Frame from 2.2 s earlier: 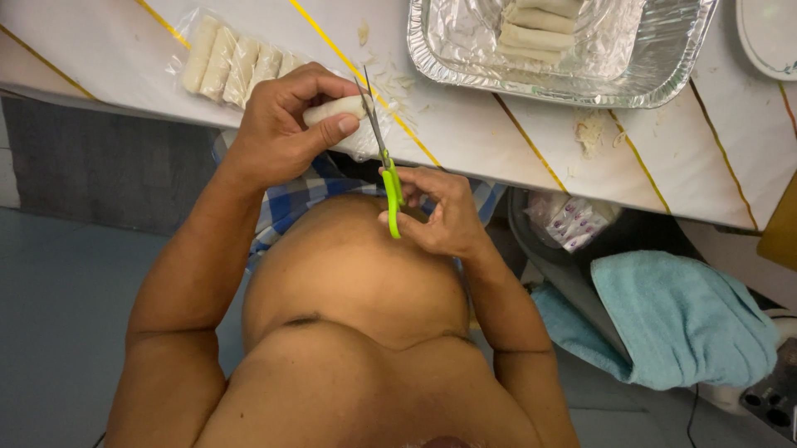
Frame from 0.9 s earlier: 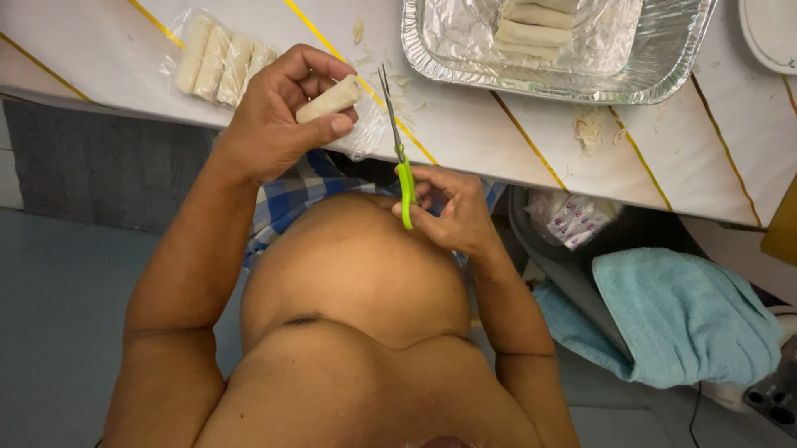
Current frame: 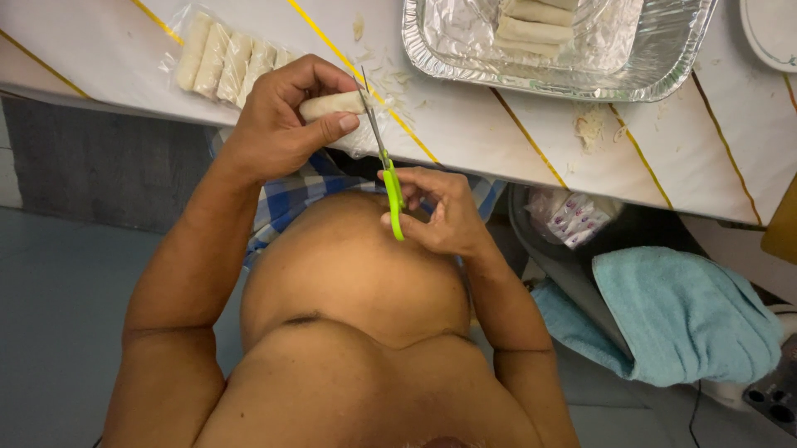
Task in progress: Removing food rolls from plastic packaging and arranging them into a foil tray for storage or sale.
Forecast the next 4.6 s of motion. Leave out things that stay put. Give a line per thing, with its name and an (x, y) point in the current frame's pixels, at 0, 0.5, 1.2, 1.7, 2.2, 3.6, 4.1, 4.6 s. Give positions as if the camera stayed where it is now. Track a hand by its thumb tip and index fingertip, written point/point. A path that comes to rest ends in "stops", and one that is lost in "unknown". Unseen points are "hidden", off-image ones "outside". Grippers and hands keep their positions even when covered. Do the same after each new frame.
green-handled scissors: (387, 164) (388, 154) (388, 157) (388, 156) (393, 158) (467, 113) stops
single spring roll: (333, 106) (337, 104) (337, 100) (337, 102) (340, 103) (342, 101) (357, 118) (359, 124)
left hand: (356, 119)/(350, 92) (358, 115)/(355, 92) (357, 110)/(354, 87) (360, 112)/(357, 93) (361, 114)/(364, 96) (361, 110)/(360, 90) (367, 127)/(376, 108) (371, 133)/(382, 118)
right hand: (385, 217)/(381, 177) (383, 205)/(384, 163) (383, 210)/(384, 168) (384, 206)/(385, 171) (391, 205)/(391, 172) (484, 145)/(484, 133) (386, 133)/(399, 109) (381, 133)/(392, 117)

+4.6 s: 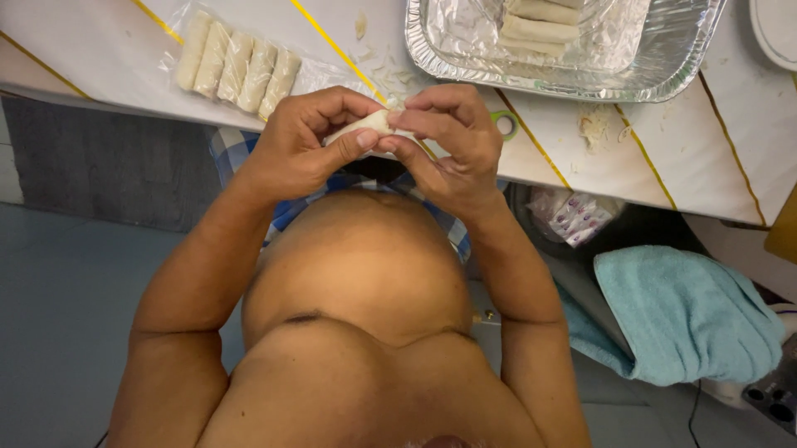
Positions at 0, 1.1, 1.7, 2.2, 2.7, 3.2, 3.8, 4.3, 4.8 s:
single spring roll: (361, 127) (282, 80) (270, 69) (272, 73) (279, 79) (365, 149) (426, 164) (386, 162) (381, 158)
clear plastic bag of spring rolls: (248, 71) (248, 71) (248, 71) (248, 71) (248, 71) (248, 71) (248, 71) (271, 100) (262, 100)
left hand: (373, 135)/(384, 120) (303, 77)/(296, 65) (288, 79)/(259, 56) (290, 87)/(258, 62) (297, 90)/(268, 68) (377, 145)/(353, 130) (363, 138)/(354, 142) (349, 146)/(348, 152) (336, 140)/(329, 148)
right hand: (384, 136)/(395, 120) (384, 132)/(394, 98) (359, 153)/(371, 133) (361, 144)/(374, 123) (349, 153)/(350, 129) (363, 183)/(377, 149) (425, 190)/(435, 162) (396, 190)/(396, 156) (389, 183)/(393, 152)

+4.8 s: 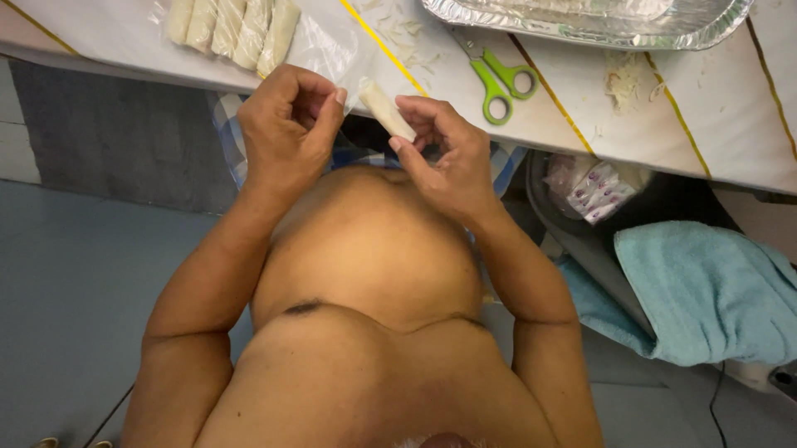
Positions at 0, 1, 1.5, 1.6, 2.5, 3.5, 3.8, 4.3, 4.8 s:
single spring roll: (387, 111) (378, 122) (387, 119) (383, 111) (361, 86) (334, 77) (333, 73) (326, 78) (305, 66)
clear plastic bag of spring rolls: (252, 32) (251, 37) (250, 35) (249, 35) (245, 35) (232, 33) stops
left hand: (338, 89)/(331, 97) (346, 101)/(342, 107) (343, 113)/(349, 117) (345, 113)/(347, 117) (348, 117)/(350, 127) (343, 120)/(345, 128) (348, 128)/(346, 138) (356, 134)/(353, 134) (345, 142)/(347, 147)
right hand: (396, 139)/(400, 103) (398, 139)/(379, 116) (394, 140)/(390, 114) (387, 128)/(386, 108) (367, 100)/(373, 95) (361, 115)/(348, 82) (351, 98)/(350, 86) (356, 112)/(362, 127) (315, 92)/(339, 71)

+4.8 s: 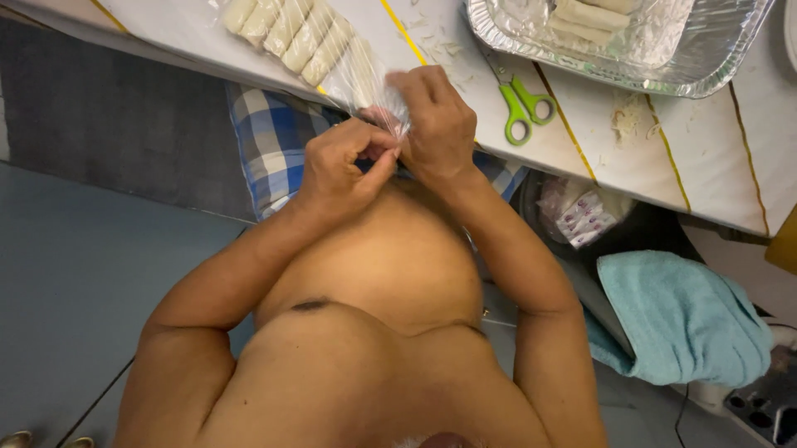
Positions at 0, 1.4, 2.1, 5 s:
single spring roll: (362, 75) (343, 71) (340, 72) (281, 77)
clear plastic bag of spring rolls: (305, 37) (303, 44) (305, 47) (276, 114)
left hand: (390, 148)/(393, 152) (397, 154)/(391, 156) (399, 152)/(381, 134) (251, 74)/(308, 51)
right hand: (368, 99)/(392, 83) (399, 81)/(387, 70) (395, 72)/(389, 72) outside

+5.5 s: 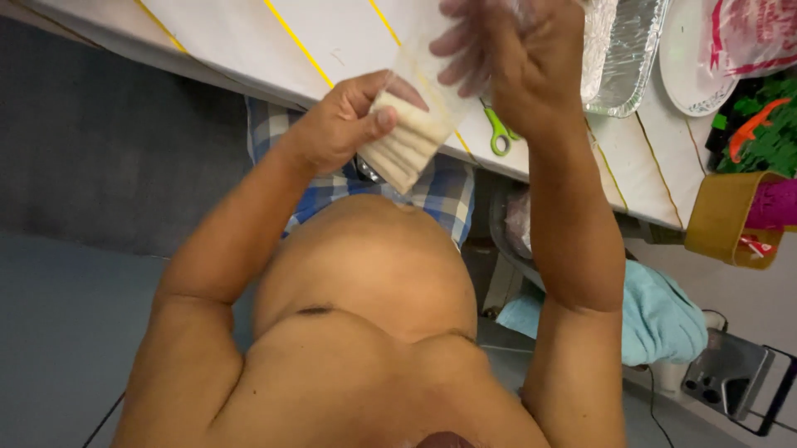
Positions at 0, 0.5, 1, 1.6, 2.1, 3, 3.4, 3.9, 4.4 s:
single spring roll: (412, 118) (461, 170) (468, 206) (448, 201) (426, 227) (411, 200) (372, 101) (376, 24) outside
clear plastic bag of spring rolls: (402, 139) (450, 191) (459, 222) (448, 203) (423, 238) (406, 225) (374, 137) (370, 64) outside
left hand: (395, 115)/(416, 111) (462, 153)/(459, 163) (468, 191)/(463, 197) (436, 217)/(460, 188) (426, 250)/(427, 225) (406, 223)/(388, 199) (360, 109)/(341, 102) (368, 21)/(342, 15) outside
right hand: outside/(451, 16) (578, 31)/(548, 57) (495, 129)/(485, 130) (478, 120)/(461, 117) (446, 148)/(441, 141) (389, 222)/(389, 210) (440, 124)/(384, 125) (390, 90)/(392, 73) (375, 67)/(377, 36)

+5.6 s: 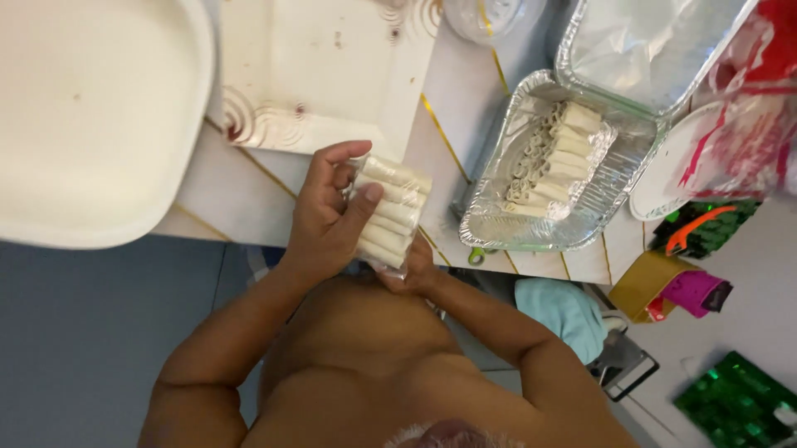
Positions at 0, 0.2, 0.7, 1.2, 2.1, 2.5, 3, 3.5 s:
single spring roll: (396, 175) (352, 196) (171, 247) (108, 173) (269, 19) outside outside outside
clear plastic bag of spring rolls: (387, 215) (347, 237) (194, 298) (128, 245) (263, 109) outside outside outside
left hand: (372, 190)/(363, 148) (328, 215)/(315, 169) (141, 282)/(112, 227) (40, 217)/(20, 141) (179, 32)/outside outside outside outside
right hand: (376, 262)/(365, 243) (369, 270)/(371, 250) (353, 243)/(361, 239) (351, 245)/(362, 239) (362, 245)/(374, 233) (368, 243)/(380, 234) (406, 208)/(415, 207) outside

